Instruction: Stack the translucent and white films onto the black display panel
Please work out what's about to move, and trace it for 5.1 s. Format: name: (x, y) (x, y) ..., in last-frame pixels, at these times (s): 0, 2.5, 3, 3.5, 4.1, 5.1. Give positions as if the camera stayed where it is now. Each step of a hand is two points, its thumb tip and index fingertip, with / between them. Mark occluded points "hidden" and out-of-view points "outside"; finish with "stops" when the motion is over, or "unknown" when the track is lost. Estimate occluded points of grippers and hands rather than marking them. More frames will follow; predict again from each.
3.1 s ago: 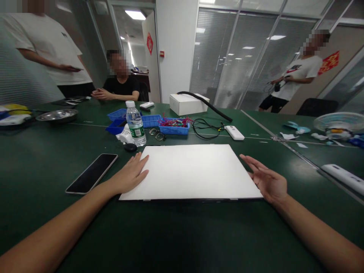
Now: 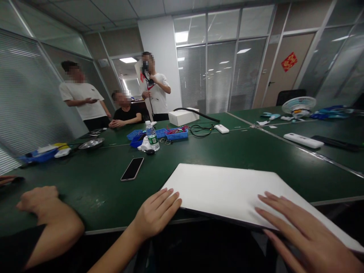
black display panel: (222, 218) hidden hidden (201, 149) (195, 156) (189, 148)
translucent film: hidden hidden hidden (252, 140) (252, 140) (269, 152)
white film sheet: (230, 192) (253, 140) stops
left hand: (173, 209)/(182, 202) (166, 163)/(169, 158) (166, 163)/(168, 159) (164, 157)/(166, 156) stops

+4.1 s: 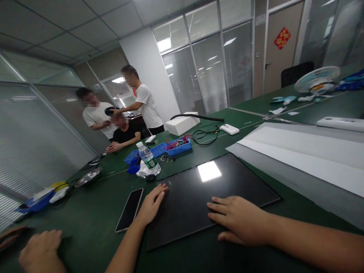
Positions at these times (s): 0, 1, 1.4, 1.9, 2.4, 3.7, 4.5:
black display panel: (206, 195) (197, 186) stops
translucent film: (307, 155) (311, 154) (313, 154) (259, 166) (206, 178) (197, 191) (195, 190)
right hand: (220, 240)/(209, 216) (263, 145)/(276, 137) (266, 154)/(271, 148) (231, 172)/(232, 172) (220, 189)/(212, 182) (228, 174)/(226, 167) (228, 172)/(225, 167)

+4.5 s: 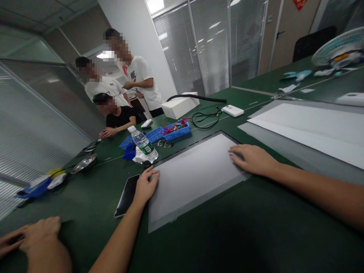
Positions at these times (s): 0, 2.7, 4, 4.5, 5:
translucent film: (195, 177) (187, 196) stops
translucent film: (313, 136) (231, 133) (197, 166) (195, 167) (195, 173)
right hand: (231, 157)/(228, 152) (247, 167)/(229, 157) (240, 177)/(229, 165) (241, 178)/(226, 171) (243, 170)/(231, 172)

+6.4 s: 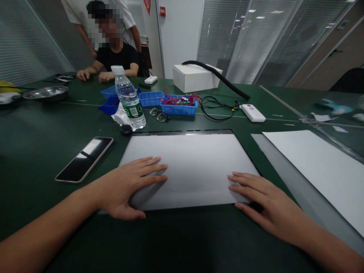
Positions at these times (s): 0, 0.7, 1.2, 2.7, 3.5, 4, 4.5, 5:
white film sheet: (318, 165) (318, 165) (318, 165) (318, 165) (318, 165) (318, 165) (318, 165) (328, 170)
left hand: (140, 216)/(168, 179) (141, 206)/(164, 178) (142, 207)/(165, 173) (143, 160)/(143, 145) (144, 160)/(144, 146) stops
right hand: (241, 203)/(228, 189) (242, 198)/(231, 190) (240, 195)/(233, 174) (239, 195)/(239, 167) (239, 197)/(241, 168) (262, 174)/(263, 156) (274, 163)/(282, 157) (280, 162)/(277, 155)

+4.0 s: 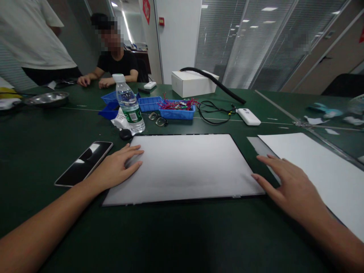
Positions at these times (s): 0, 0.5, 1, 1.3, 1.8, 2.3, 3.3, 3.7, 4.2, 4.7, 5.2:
white film sheet: (318, 167) (318, 167) (319, 171) (324, 170) (259, 169) (234, 170) (223, 167) (213, 165) (204, 165) (190, 165) (187, 165)
right hand: (257, 176)/(258, 158) (269, 165)/(277, 159) (274, 164)/(272, 157) (287, 161)/(284, 153) (252, 198)/(238, 189) (256, 190)/(246, 180) (257, 180)/(252, 170) (243, 187)/(238, 177) (251, 183)/(245, 172) (245, 192)/(233, 177) (250, 184)/(242, 170)

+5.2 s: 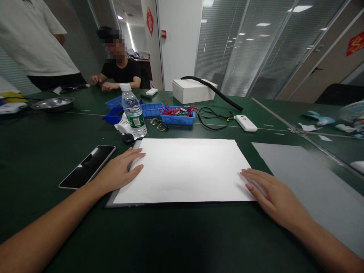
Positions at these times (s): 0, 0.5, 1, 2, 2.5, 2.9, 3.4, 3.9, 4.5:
translucent film: (312, 180) (312, 180) (312, 180) (314, 181) (313, 182) (320, 178) (300, 176) (255, 180) (228, 175)
right hand: (248, 187)/(240, 174) (244, 192)/(234, 176) (244, 189)/(236, 173) (275, 176)/(277, 171) (273, 176)/(274, 170) (283, 177)/(280, 167) (284, 183)/(275, 157) (250, 209)/(227, 203) (253, 182)/(249, 175)

